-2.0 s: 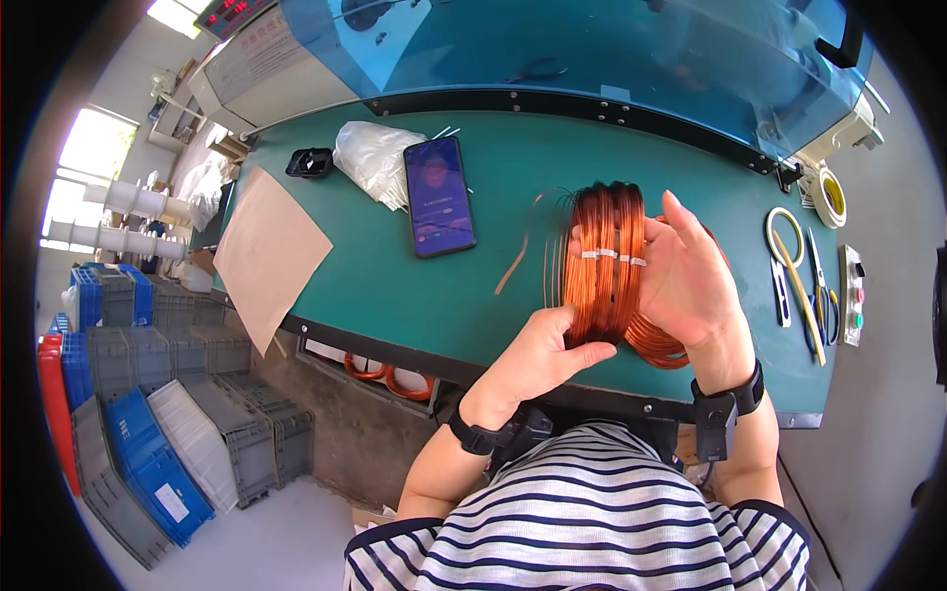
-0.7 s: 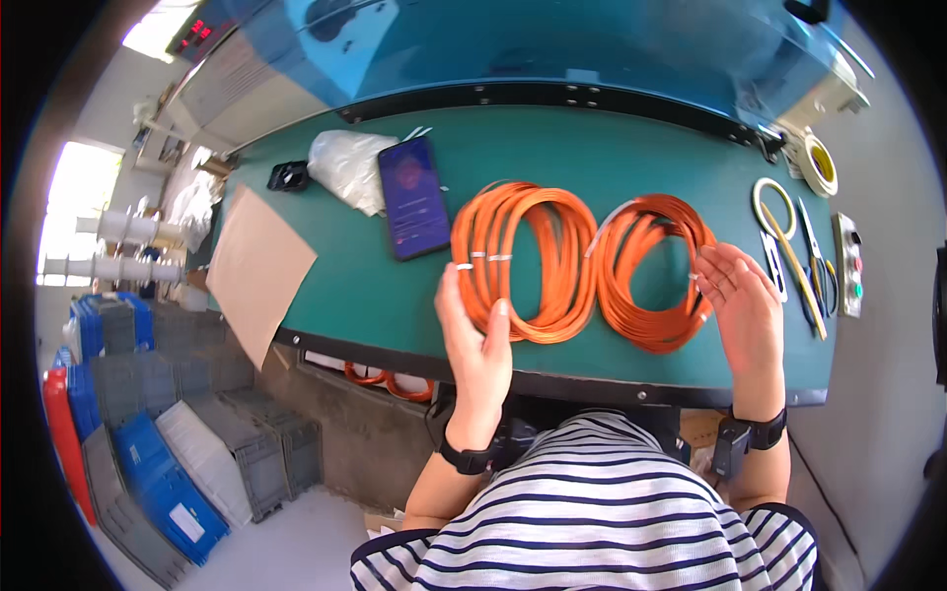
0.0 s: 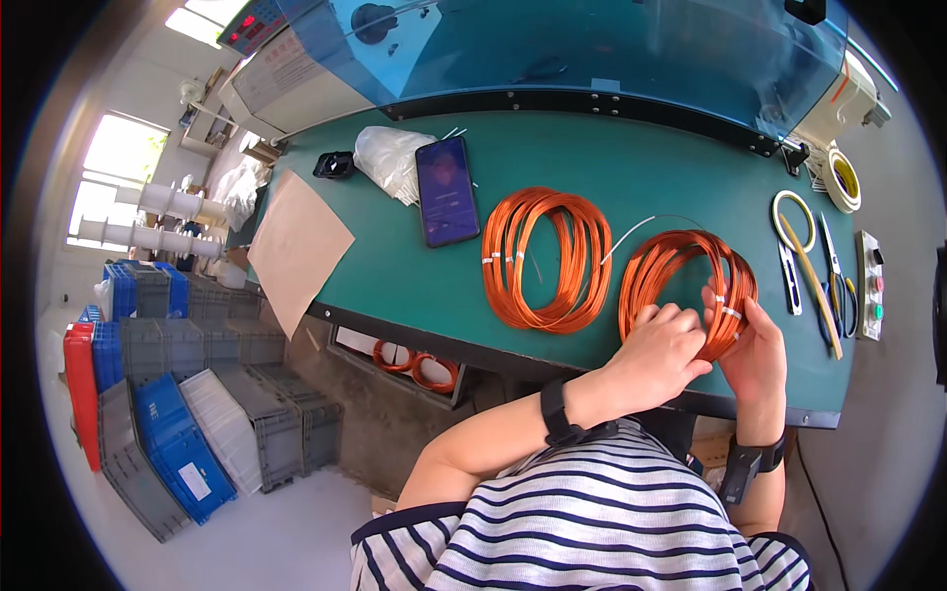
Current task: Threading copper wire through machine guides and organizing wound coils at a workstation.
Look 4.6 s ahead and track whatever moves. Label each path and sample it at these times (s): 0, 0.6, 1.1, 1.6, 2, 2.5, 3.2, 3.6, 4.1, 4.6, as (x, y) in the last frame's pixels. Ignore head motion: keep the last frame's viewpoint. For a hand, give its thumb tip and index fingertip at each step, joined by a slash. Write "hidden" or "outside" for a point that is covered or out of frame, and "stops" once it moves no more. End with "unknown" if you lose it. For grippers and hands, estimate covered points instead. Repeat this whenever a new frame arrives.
copper wire coil bundle: (685, 293) (686, 281) (685, 297) (679, 327) (675, 311) (670, 297) (679, 286) (659, 275) (661, 272) (627, 268)
left hand: (700, 364)/(690, 346) (674, 363)/(676, 349) (675, 410)/(689, 374) (667, 289)/(684, 278) (666, 287)/(668, 261) (674, 298)/(659, 259) (668, 382)/(674, 346) (650, 365)/(663, 331) (648, 339)/(651, 325) (587, 298)/(575, 257)
right hand: (750, 302)/(725, 282) (725, 269)/(690, 251) (704, 242)/(685, 240) (743, 318)/(707, 309) (711, 290)/(703, 275) (692, 277)/(688, 263) (735, 247)/(709, 248) (731, 224)/(675, 224) (722, 229)/(677, 225) (704, 250)/(680, 236)

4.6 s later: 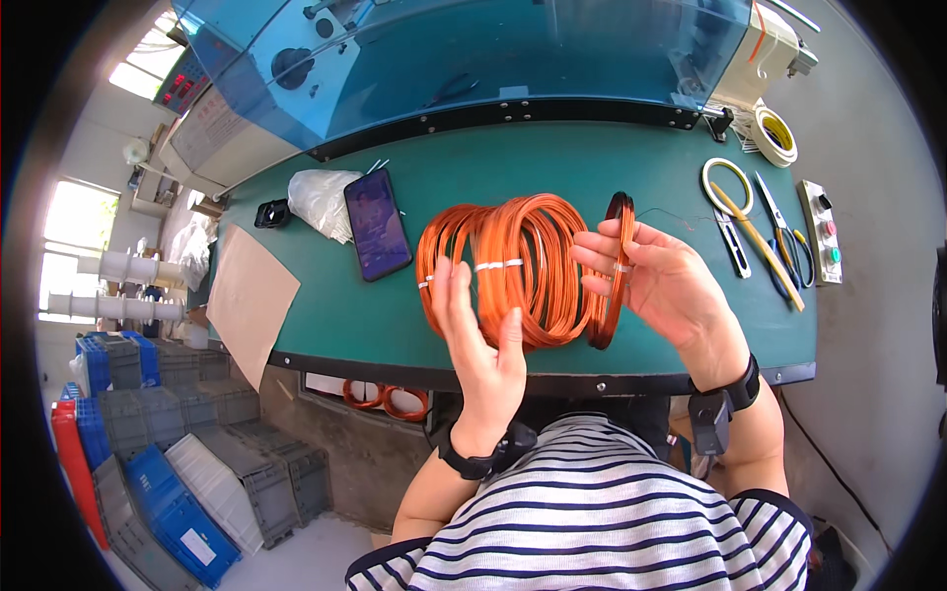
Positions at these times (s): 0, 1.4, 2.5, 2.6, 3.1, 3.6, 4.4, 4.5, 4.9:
left hand: (518, 307)/(499, 269) (592, 296)/(610, 328) (532, 276)/(565, 296) (537, 276)/(568, 296) (554, 310)/(534, 270) (576, 279)/(579, 238) (553, 270)/(537, 289) (570, 288)/(555, 305) (543, 278)/(536, 254)
right hand: (629, 236)/(602, 228) (626, 214)/(617, 182) (560, 208)/(560, 206) (563, 219)/(568, 220) (597, 179)/(593, 191) (583, 202)/(581, 207) (595, 199)/(604, 218) (594, 198)/(601, 217) (610, 210)/(609, 206)

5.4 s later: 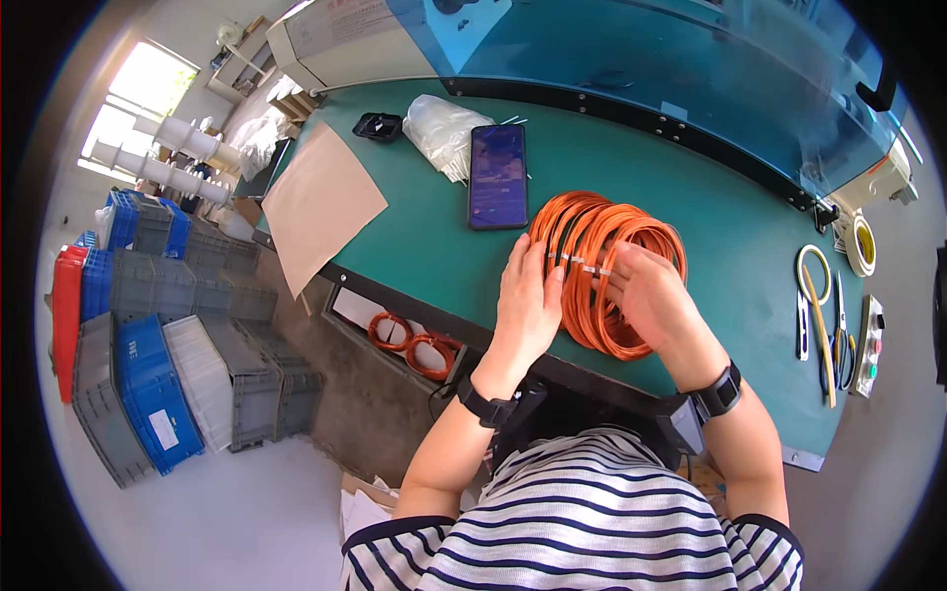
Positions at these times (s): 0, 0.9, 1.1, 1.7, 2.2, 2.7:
copper wire coil bundle: (567, 248) (661, 275) (663, 277) (672, 274) (689, 294) (608, 282)
copper wire coil bundle: (627, 281) (707, 297) (709, 298) (724, 303) (733, 338) (711, 323)
left hand: (559, 272)/(545, 242) (653, 367)/(661, 328) (652, 360)/(657, 328) (697, 370)/(694, 351) (713, 360)/(710, 351) (589, 304)/(576, 273)
right hand: (623, 239)/(605, 247) (752, 256)/(700, 238) (756, 259)/(704, 238) (756, 282)/(718, 264) (769, 335)/(759, 317) (775, 322)/(768, 307)

